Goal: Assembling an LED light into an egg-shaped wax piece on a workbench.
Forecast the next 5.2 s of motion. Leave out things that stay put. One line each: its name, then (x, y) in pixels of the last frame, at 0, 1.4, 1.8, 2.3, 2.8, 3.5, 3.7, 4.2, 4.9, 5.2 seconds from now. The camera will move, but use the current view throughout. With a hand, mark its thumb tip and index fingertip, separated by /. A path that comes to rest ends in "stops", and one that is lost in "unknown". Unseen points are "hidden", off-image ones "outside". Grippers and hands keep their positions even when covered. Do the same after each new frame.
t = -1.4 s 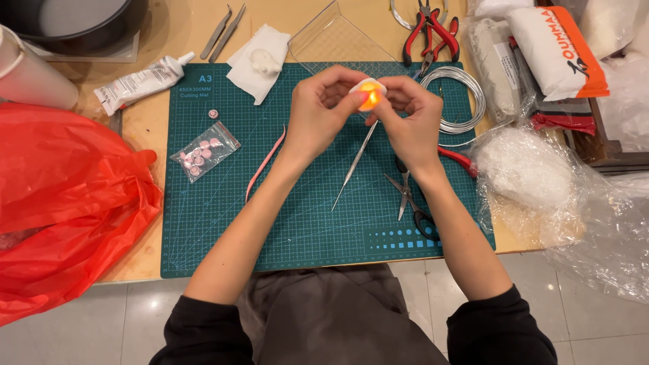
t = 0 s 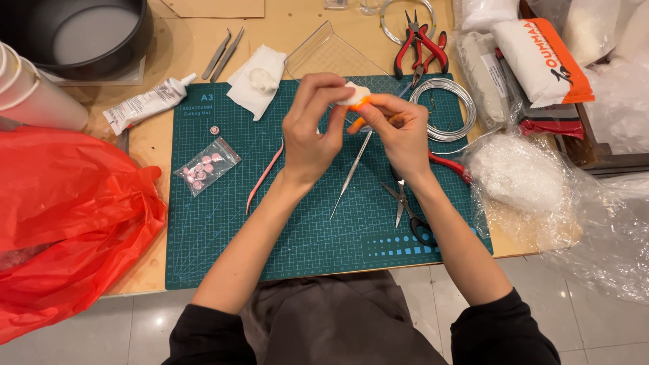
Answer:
white egg-shaped wax piece with glowing LED: (355, 96) (361, 100) (360, 100) (361, 101) (359, 103) (357, 105) (362, 98) (367, 100) (364, 98) (413, 72)
left hand: (343, 102)/(346, 89) (356, 101)/(355, 85) (357, 102)/(358, 86) (351, 103)/(355, 87) (353, 110)/(358, 91) (352, 102)/(350, 98) (349, 94)/(350, 83) (362, 111)/(354, 89) (353, 99)/(354, 78) (372, 117)/(366, 110)
right hand: (363, 107)/(356, 99) (365, 107)/(360, 102) (362, 108)/(359, 104) (361, 107)/(358, 101) (364, 109)/(357, 103) (356, 111)/(355, 103) (364, 104)/(360, 98) (372, 104)/(363, 99) (369, 102)/(361, 94) (422, 81)/(404, 72)

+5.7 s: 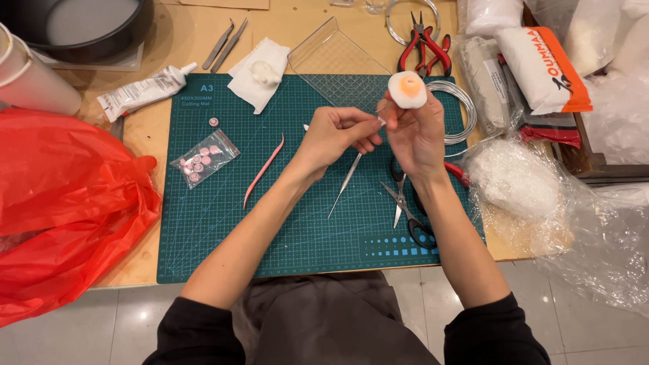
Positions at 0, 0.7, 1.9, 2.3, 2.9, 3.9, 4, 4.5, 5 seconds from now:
white egg-shaped wax piece with glowing LED: (408, 89) (386, 88) (372, 99) (369, 101) (362, 98) (367, 105) stops
small white wax lump: (383, 120) (372, 133) (362, 143) (360, 142) (368, 132) (374, 127) stops
left hand: (376, 122)/(380, 127) (343, 80)/(344, 63) (360, 98)/(360, 93) (356, 105)/(358, 100) (360, 108)/(362, 88) (356, 104)/(359, 94) stops
right hand: (418, 99)/(393, 95) (398, 92)/(382, 93) (381, 98)/(369, 103) (376, 101)/(363, 100) (383, 92)/(365, 88) (373, 108)/(364, 93) stops

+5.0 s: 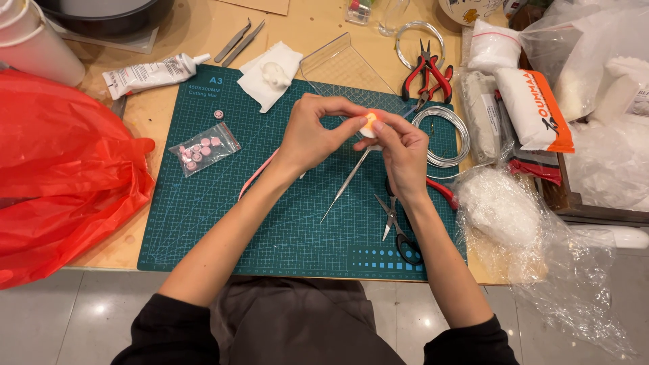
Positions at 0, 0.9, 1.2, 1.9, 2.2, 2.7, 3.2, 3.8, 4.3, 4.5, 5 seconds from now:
white egg-shaped wax piece with glowing LED: (369, 125) (369, 122) (369, 122) (366, 122) (366, 122) (375, 110) (372, 116) (368, 120) stops
right hand: (378, 125)/(368, 114) (376, 127)/(368, 110) (377, 126)/(368, 110) (380, 124)/(367, 110) (380, 124)/(369, 111) (387, 122)/(381, 99) (377, 125)/(369, 107) (375, 128)/(364, 114) stops

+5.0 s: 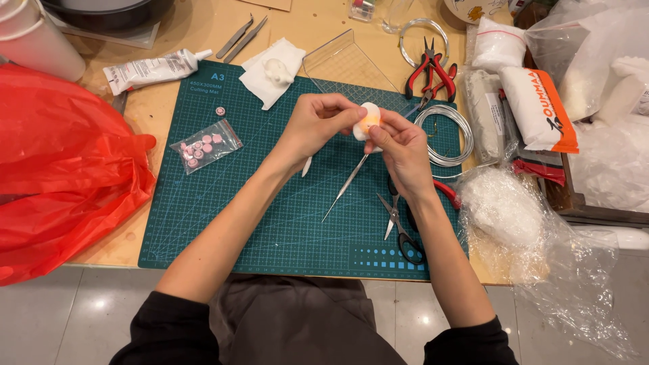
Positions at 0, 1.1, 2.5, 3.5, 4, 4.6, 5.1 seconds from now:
left hand: (360, 113)/(365, 116) (365, 120)/(367, 120) (364, 122)/(366, 123) (362, 122)/(364, 126) (358, 122)/(361, 122) (359, 117)/(360, 124) (358, 112)/(356, 107)
right hand: (374, 129)/(367, 111) (378, 124)/(379, 101) (390, 119)/(375, 118) (387, 119)/(370, 118) (377, 126)/(365, 117) (371, 128)/(362, 118) (376, 125)/(369, 115)

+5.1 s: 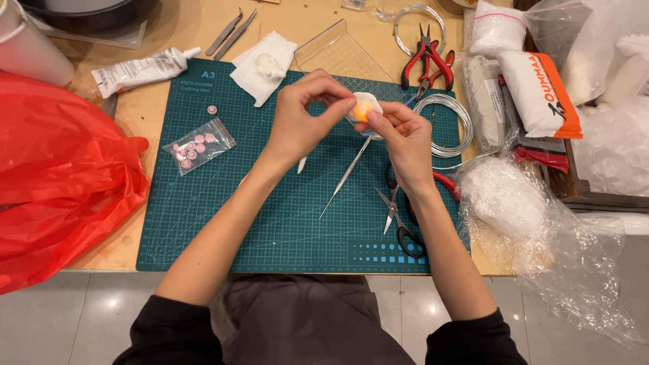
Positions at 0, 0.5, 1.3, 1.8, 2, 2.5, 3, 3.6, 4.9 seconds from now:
white egg-shaped wax piece with glowing LED: (363, 108) (367, 107) (370, 106) (378, 105) (377, 107) (373, 109) (384, 101) (378, 101) (375, 109)
pink curved sculpting tool: (243, 178) (243, 178) (243, 178) (243, 178) (243, 178) (243, 178) (243, 178) (243, 178) (329, 131)
left hand: (352, 102)/(350, 97) (358, 107)/(355, 102) (362, 107)/(359, 102) (371, 120)/(365, 109) (374, 124)/(368, 117) (362, 124)/(365, 115) (300, 107)/(297, 105) (316, 183)/(307, 180) (348, 131)/(336, 122)
right hand: (372, 115)/(365, 104) (371, 116)/(367, 106) (377, 117)/(373, 105) (386, 120)/(386, 101) (385, 123)/(386, 106) (379, 125)/(384, 111) (392, 115)/(382, 98) (384, 116)/(377, 97) (375, 123)/(377, 106)

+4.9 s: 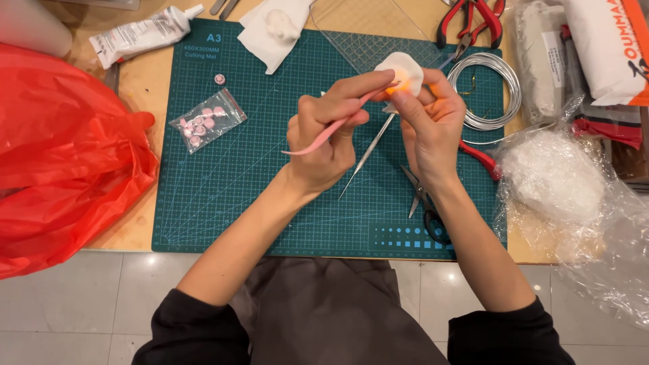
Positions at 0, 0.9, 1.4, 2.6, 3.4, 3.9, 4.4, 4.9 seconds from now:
pink curved sculpting tool: (337, 125) (353, 148) (352, 145) (350, 150) stops
left hand: (365, 112)/(350, 100) (378, 113)/(365, 115) (375, 113)/(364, 112) (378, 116)/(366, 112) (375, 114)/(365, 114) (384, 124)/(366, 118) stops

